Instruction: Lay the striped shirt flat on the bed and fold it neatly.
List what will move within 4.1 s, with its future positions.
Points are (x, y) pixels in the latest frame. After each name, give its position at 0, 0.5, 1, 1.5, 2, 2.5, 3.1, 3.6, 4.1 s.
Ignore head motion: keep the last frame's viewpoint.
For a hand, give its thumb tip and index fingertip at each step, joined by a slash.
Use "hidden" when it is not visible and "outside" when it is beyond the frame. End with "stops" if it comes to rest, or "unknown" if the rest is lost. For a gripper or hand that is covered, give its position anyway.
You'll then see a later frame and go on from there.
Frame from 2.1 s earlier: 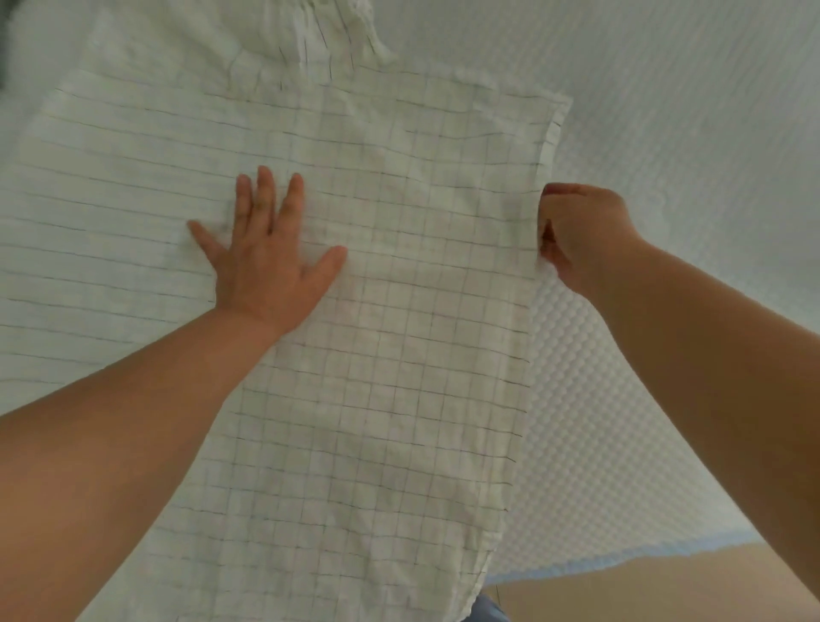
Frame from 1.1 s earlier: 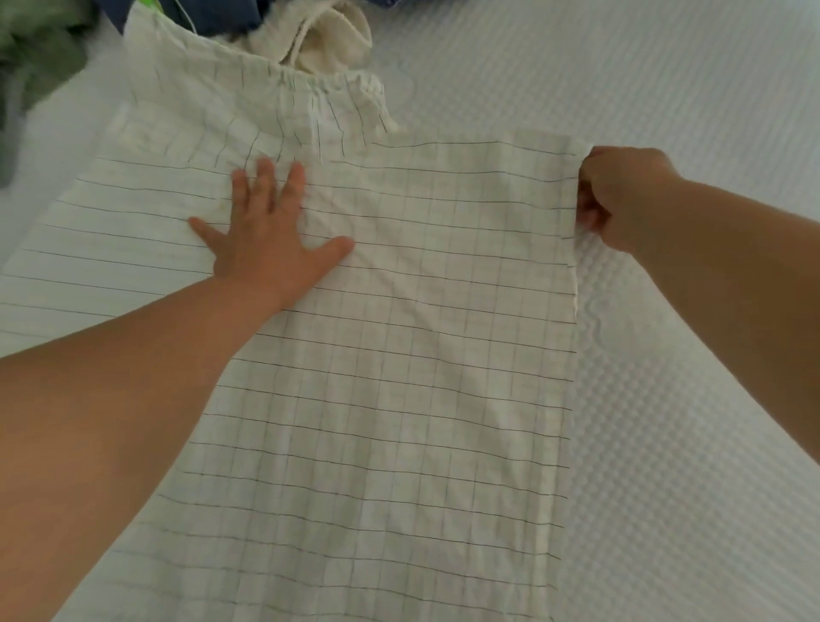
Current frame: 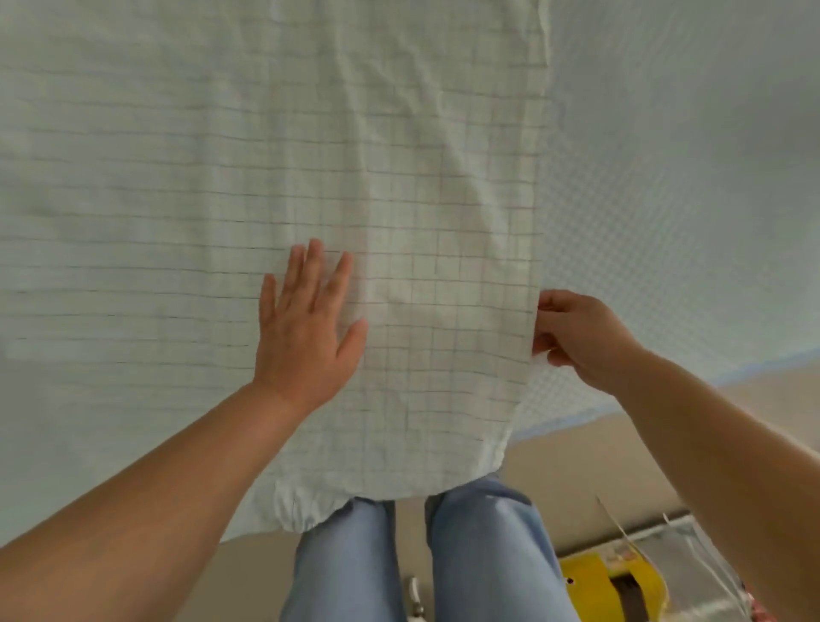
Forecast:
white striped shirt: (307, 167) (312, 261) (318, 337) (294, 381) (272, 403) (204, 391) (211, 241) (258, 165) (225, 180)
left hand: (363, 317)/(341, 251) (331, 364)/(319, 307) (347, 452)/(341, 397) (309, 492)/(306, 454) (175, 556)/(162, 548) (136, 557)/(134, 569) outside (67, 201)/(92, 207) (13, 336)/(7, 319)
right hand: (523, 325)/(511, 317) (508, 361)/(507, 366) (468, 484)/(464, 476) (471, 473)/(482, 462) (458, 501)/(468, 499) (480, 538)/(498, 495) (500, 365)/(510, 353) (496, 239)/(501, 267) (409, 302)/(445, 245)

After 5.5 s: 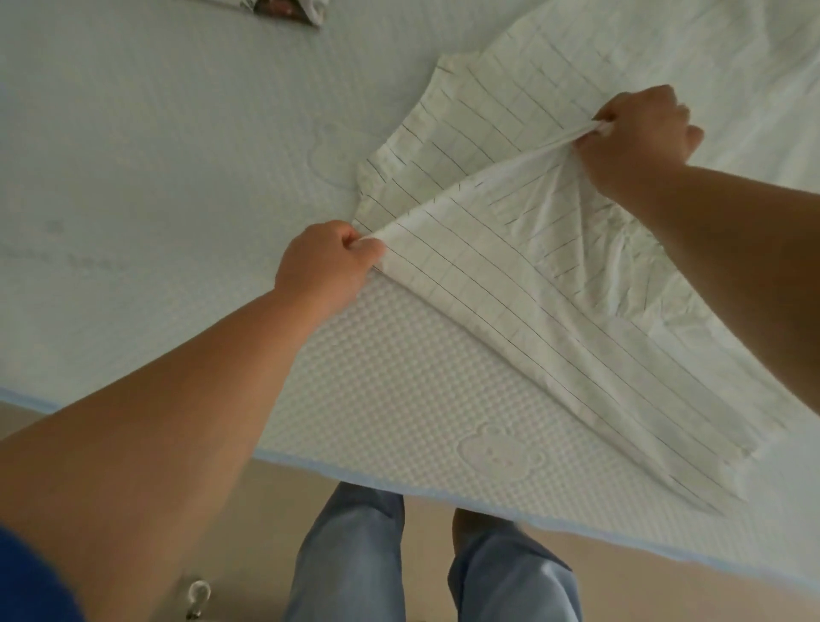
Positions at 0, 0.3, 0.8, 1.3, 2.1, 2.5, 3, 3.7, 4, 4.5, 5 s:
white striped shirt: (615, 237) (611, 248) (634, 236) (697, 225) (646, 263) (723, 246) (709, 282) (625, 295) (644, 295) (643, 256) (672, 272)
left hand: (378, 239)/(361, 262) (441, 240)/(433, 232) (546, 321)/(559, 250) (675, 342)/(706, 286) (745, 147)/(766, 96) outside (747, 113)/(728, 117) (553, 318)/(554, 306) (527, 224)/(490, 190) (521, 222)/(528, 235) (480, 206)/(457, 177)
right hand: (595, 128)/(598, 117) (593, 217)/(635, 152) (695, 440)/(738, 406) (717, 384)/(745, 338) outside outside outside (727, 440)/(719, 418) (658, 410)/(664, 372) (585, 314)/(610, 266) (564, 204)/(577, 164)

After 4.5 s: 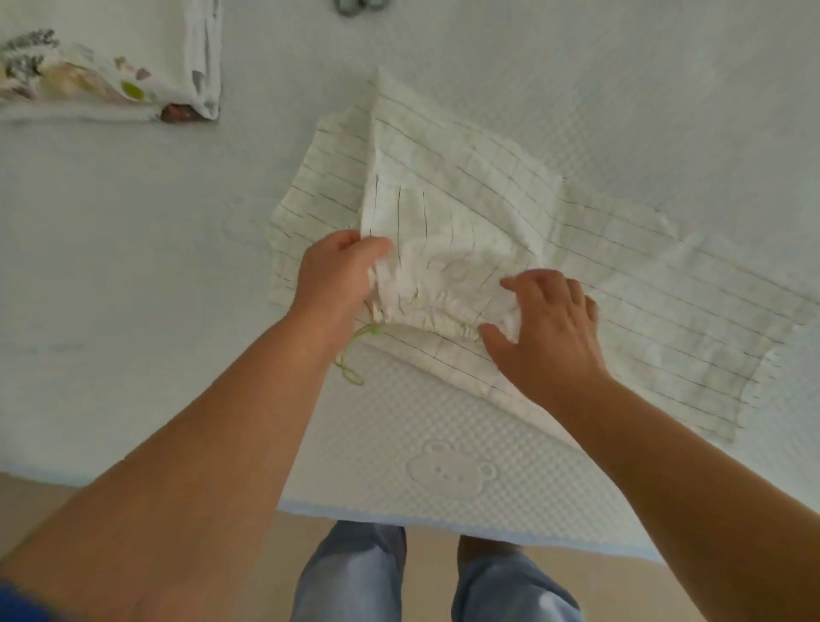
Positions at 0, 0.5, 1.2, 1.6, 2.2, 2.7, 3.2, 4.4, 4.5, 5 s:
white striped shirt: (512, 257) (539, 267) (539, 245) (510, 257) (524, 269) (534, 284) (549, 289) (398, 202) (393, 204) (417, 220)
left hand: (390, 247)/(391, 259) (359, 239)/(335, 219) (421, 220)/(412, 161) (369, 306)/(357, 330) (470, 254)/(458, 248) (498, 288)/(495, 277) (499, 289)/(493, 289) (316, 246)/(313, 230) (285, 245)/(299, 236) (400, 248)/(396, 187)
right hand: (479, 320)/(500, 269) (432, 223)/(445, 184) (435, 219)/(452, 161) (427, 312)/(430, 286) (565, 346)/(560, 332) (732, 371)/(766, 385) (737, 357)/(749, 358) (314, 239)/(315, 236) (261, 270)/(273, 263) (470, 214)/(513, 162)

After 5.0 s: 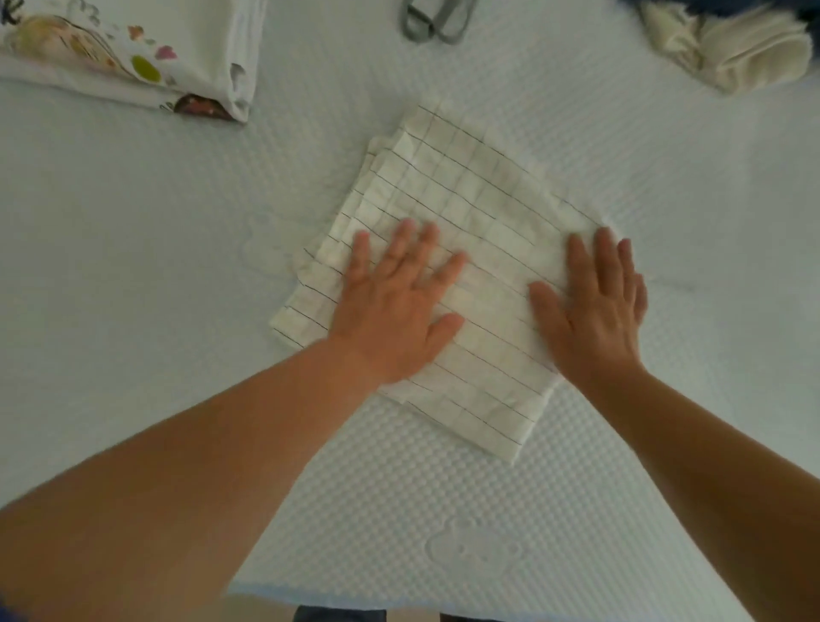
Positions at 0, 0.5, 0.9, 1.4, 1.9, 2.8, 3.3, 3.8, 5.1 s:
white striped shirt: (474, 276) (471, 275) (467, 271) (455, 277) (441, 265) (408, 370) (414, 364) (398, 386) (413, 353)
left hand: (459, 307)/(456, 237) (431, 299)/(410, 229) (384, 309)/(349, 240) (323, 332)/(325, 349) (338, 320)/(357, 322) (276, 363)/(299, 398) (290, 446)/(279, 432) (382, 386)/(378, 360) (276, 259)/(260, 265)
right hand: (536, 278)/(579, 229) (482, 371)/(519, 297) (452, 395)/(490, 317) (400, 394)/(394, 316) (405, 335)/(374, 297) (526, 339)/(526, 330) (520, 362)/(538, 342) (435, 357)/(389, 414) (526, 227)/(522, 221)

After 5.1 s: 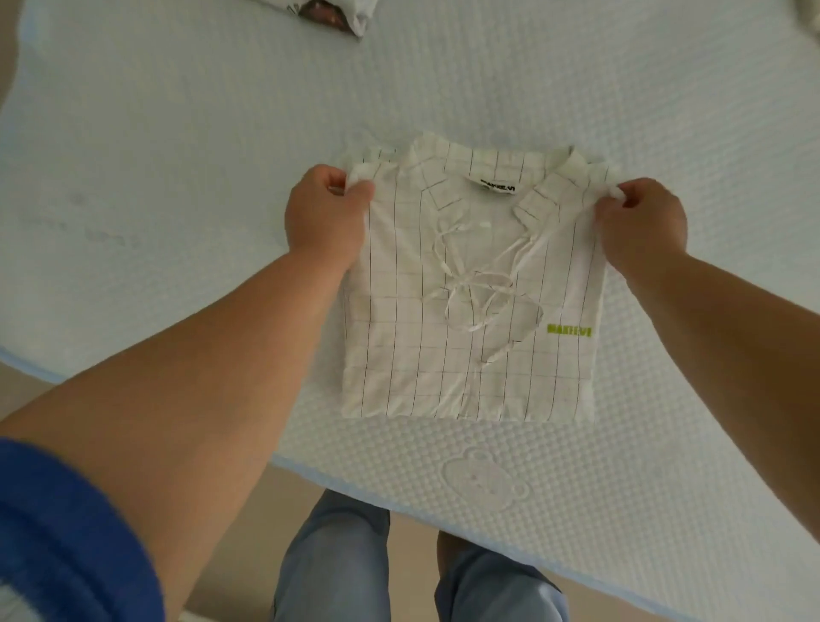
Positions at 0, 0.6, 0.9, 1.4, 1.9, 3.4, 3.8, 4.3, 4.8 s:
white striped shirt: (474, 289) (478, 284) (478, 285) (456, 328) (277, 399) outside outside stops
left hand: (368, 174)/(351, 178) (442, 276)/(429, 214) (353, 288)/(344, 292) (333, 261)/(340, 268) (149, 216)/(173, 187) outside outside (359, 166)/(368, 167) (622, 159)/(618, 85)
right hand: (611, 192)/(607, 186) (526, 278)/(562, 227) (573, 301)/(608, 295) (574, 323)/(577, 320) (535, 314)/(537, 242) outside outside (512, 295)/(514, 286) (819, 120)/outside

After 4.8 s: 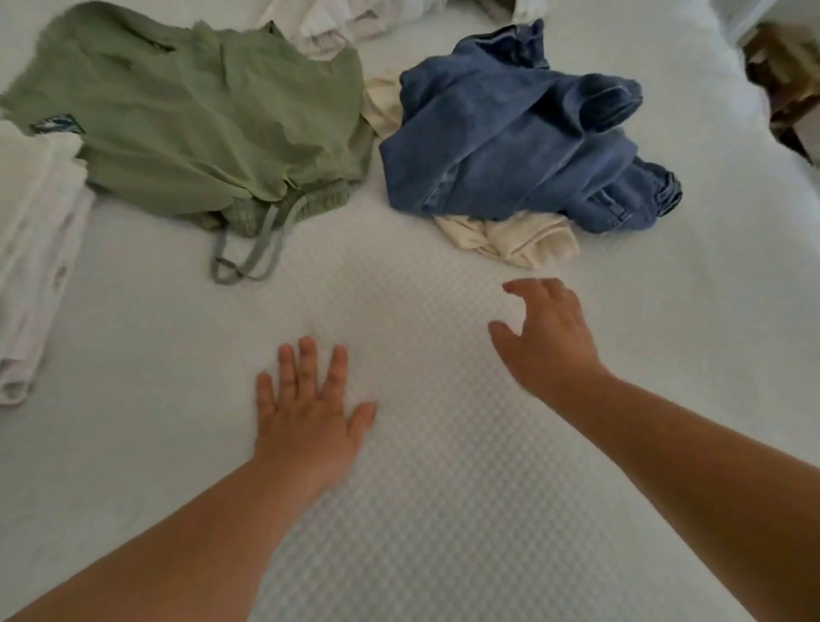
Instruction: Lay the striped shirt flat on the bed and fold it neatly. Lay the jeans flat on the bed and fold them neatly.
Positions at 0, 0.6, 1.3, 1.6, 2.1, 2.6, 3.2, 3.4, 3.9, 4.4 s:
right hand: (489, 324)/(503, 285) (586, 168)/(581, 142) unknown

